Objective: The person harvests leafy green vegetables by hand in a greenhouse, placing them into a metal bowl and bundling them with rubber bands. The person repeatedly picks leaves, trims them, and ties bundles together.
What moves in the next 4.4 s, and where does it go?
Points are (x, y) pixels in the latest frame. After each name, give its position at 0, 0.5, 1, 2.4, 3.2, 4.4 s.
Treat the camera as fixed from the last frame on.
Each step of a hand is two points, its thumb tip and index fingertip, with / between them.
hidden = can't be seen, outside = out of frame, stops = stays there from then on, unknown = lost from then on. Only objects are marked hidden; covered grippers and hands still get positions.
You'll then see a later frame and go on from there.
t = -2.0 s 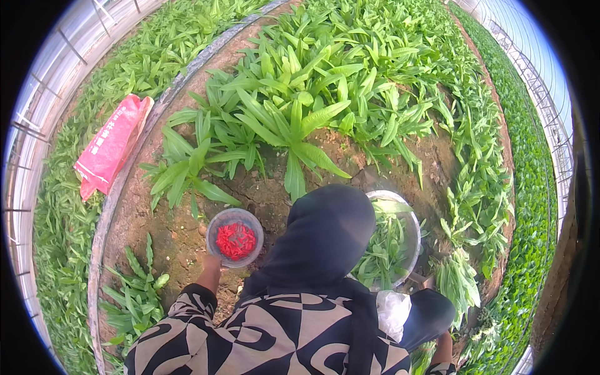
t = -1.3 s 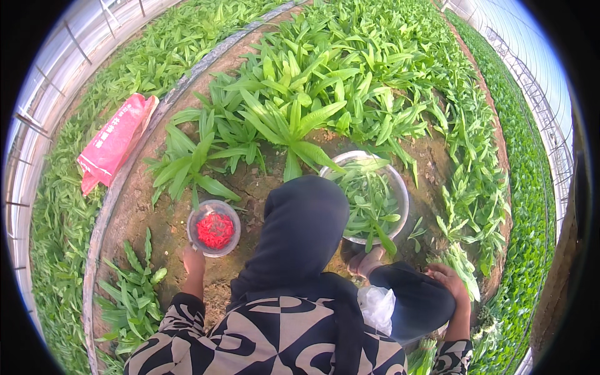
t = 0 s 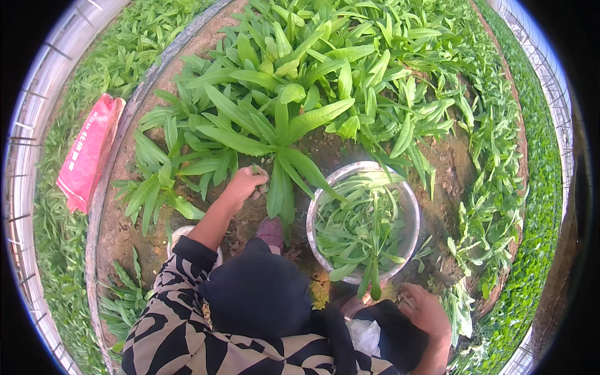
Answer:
large lettuce plant / lettuce bunch: (277, 143) (277, 143) (276, 143) (443, 318) (413, 318) (420, 339)
left hand: (266, 179)/(266, 179) (259, 184)/(255, 183) (307, 177)/(312, 169) (461, 255)/(466, 246) (425, 247)/(420, 237) (430, 272)/(436, 262)
right hand: (399, 309)/(405, 287) (399, 310)/(405, 290) (403, 302)/(408, 281) (408, 287)/(445, 253) (405, 277)/(413, 262) (434, 299)/(442, 253)

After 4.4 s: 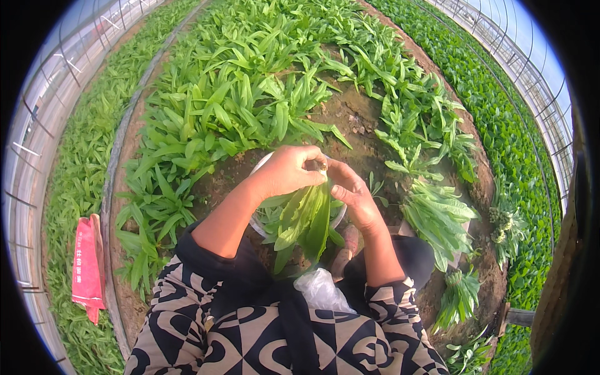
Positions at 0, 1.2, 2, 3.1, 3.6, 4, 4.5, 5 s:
large lettuce plant / lettuce bunch: (307, 211) (323, 214) (322, 221) (310, 222) (309, 220) (295, 217) (292, 216) (305, 224)
leafy lettuce plant: (141, 255) (141, 255) (141, 255) (141, 255) (141, 255) (135, 268) (135, 262) (167, 180)
left hand: (320, 177)/(321, 169) (298, 156)/(296, 152) (312, 160)/(312, 155) (183, 248)/(181, 249) (170, 263)/(167, 262) (173, 266)/(169, 268) (170, 262)/(171, 264) (186, 175)/(185, 164)
right hand: (330, 189)/(325, 161) (327, 195)/(324, 174) (335, 195)/(324, 182) (305, 192)/(305, 184) (316, 196)/(315, 189) (307, 196)/(303, 190) (304, 198)/(304, 189) (302, 213)/(296, 197)

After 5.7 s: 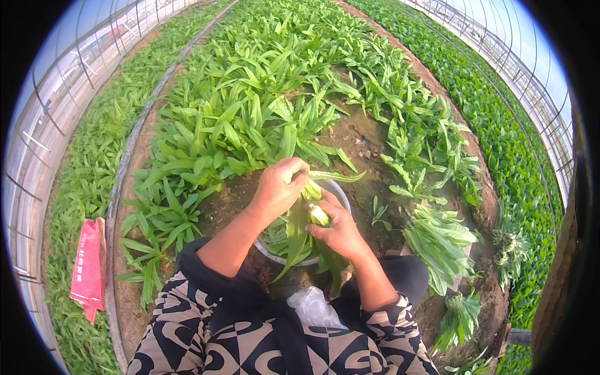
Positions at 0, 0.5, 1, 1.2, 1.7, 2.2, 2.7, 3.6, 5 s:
large lettuce plant / lettuce bunch: (324, 236) (333, 239) (343, 236) (343, 239) (338, 226) (333, 233) (320, 241) (307, 236) (289, 214)
leafy lettuce plant: (300, 214) (296, 230) (302, 228) (301, 229) (301, 209) (295, 225) hidden hidden hidden
leafy lettuce plant: (150, 258) (150, 258) (150, 258) (150, 258) (150, 258) (150, 258) (150, 258) (161, 261) (197, 228)
left hand: (304, 174)/(303, 169) (286, 150)/(288, 157) (316, 184)/(309, 188) (307, 187)/(299, 186) (313, 174)/(315, 165) (323, 197)/(324, 185) (335, 197)/(337, 185) (181, 258)/(181, 256) (195, 210)/(192, 204)
right hand: (308, 230)/(306, 206) (318, 223)/(318, 213) (330, 224)/(331, 217) (330, 226)/(331, 218) (329, 212)/(332, 200) (326, 208)/(329, 188) (318, 206)/(324, 191) (309, 211)/(308, 200) (279, 202)/(274, 187)

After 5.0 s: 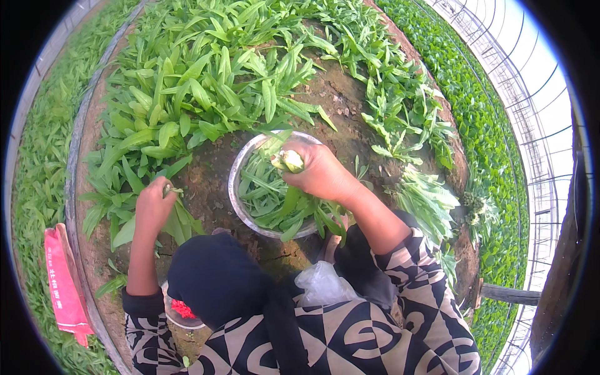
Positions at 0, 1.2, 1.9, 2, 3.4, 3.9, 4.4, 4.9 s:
large lettuce plant / lettuce bunch: (300, 189) (323, 188) (348, 191) (351, 184) (340, 190) (335, 190) (339, 190) (338, 195)
leafy lettuce plant: (176, 214) (294, 199) (322, 162) (323, 165) (330, 199) hidden hidden hidden
left hand: (172, 192)/(166, 186) (290, 190)/(277, 186) (306, 139)/(309, 130) (307, 143)/(311, 135) (324, 144)/(313, 144) (330, 156)/(319, 152) (340, 159)/(327, 156) (262, 163)/(261, 142)
right hand: (286, 176)/(278, 158) (318, 177)/(312, 162) (342, 178)/(340, 151) (347, 173)/(346, 153) (337, 171)/(339, 146) (335, 169)/(337, 148) (338, 169)/(342, 150) (349, 163)/(348, 144)

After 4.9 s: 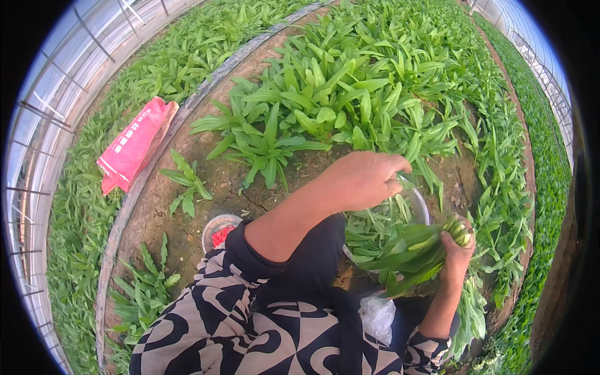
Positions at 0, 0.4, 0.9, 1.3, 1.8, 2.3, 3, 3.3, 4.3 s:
large lettuce plant / lettuce bunch: (420, 251) (405, 252) (412, 257) (409, 252) (404, 252) (406, 258) (416, 266) (414, 261) (419, 268)
small lettuce plant: (188, 184) (188, 184) (176, 187) (199, 202) (211, 214) (302, 148) (472, 232) (470, 227) (467, 244)
left hand: (396, 186)/(401, 171) (227, 209)/(224, 208) (197, 192)/(195, 190) (193, 197)/(192, 200) (218, 197)/(213, 197) (297, 137)/(301, 129) (449, 207)/(451, 211) (452, 211)/(448, 208) (449, 208)/(450, 204)
right hand: (443, 232)/(451, 217) (426, 228)/(430, 213) (426, 235)/(431, 221) (422, 232)/(426, 219) (422, 237)/(427, 220) (416, 249)/(423, 231) (417, 256)/(428, 236) (412, 249)/(422, 232) (425, 260)/(437, 236)

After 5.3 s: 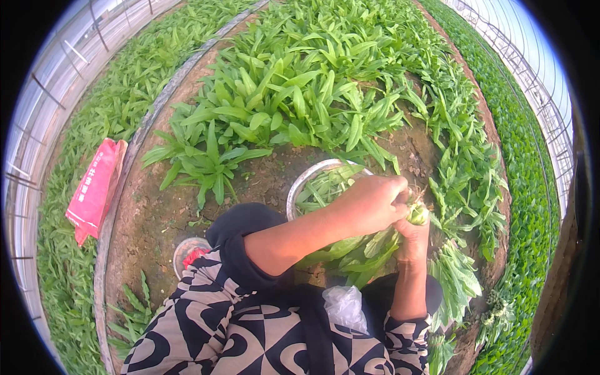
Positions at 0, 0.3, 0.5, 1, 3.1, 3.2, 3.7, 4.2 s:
large lettuce plant / lettuce bunch: (375, 244) (373, 239) (375, 238) (376, 241) (368, 240) (368, 239) (365, 237) (364, 236)
long-leaved lettuce plant: (216, 167) (216, 167) (216, 167) (216, 167) (216, 167) (216, 167) (198, 167) (220, 199)
left hand: (398, 206)/(397, 196) (266, 180)/(266, 175) (192, 209)/(190, 210) (208, 213)/(206, 213) (290, 170)/(287, 175) (268, 172)/(265, 172) (225, 180)/(223, 176) (219, 183)/(216, 182)
right hand: (393, 212)/(398, 198) (396, 216)/(404, 195) (392, 213)/(401, 195) (388, 217)/(394, 202) (383, 228)/(387, 210) (382, 229)/(387, 211) (377, 229)/(382, 210) (376, 231)/(381, 211)

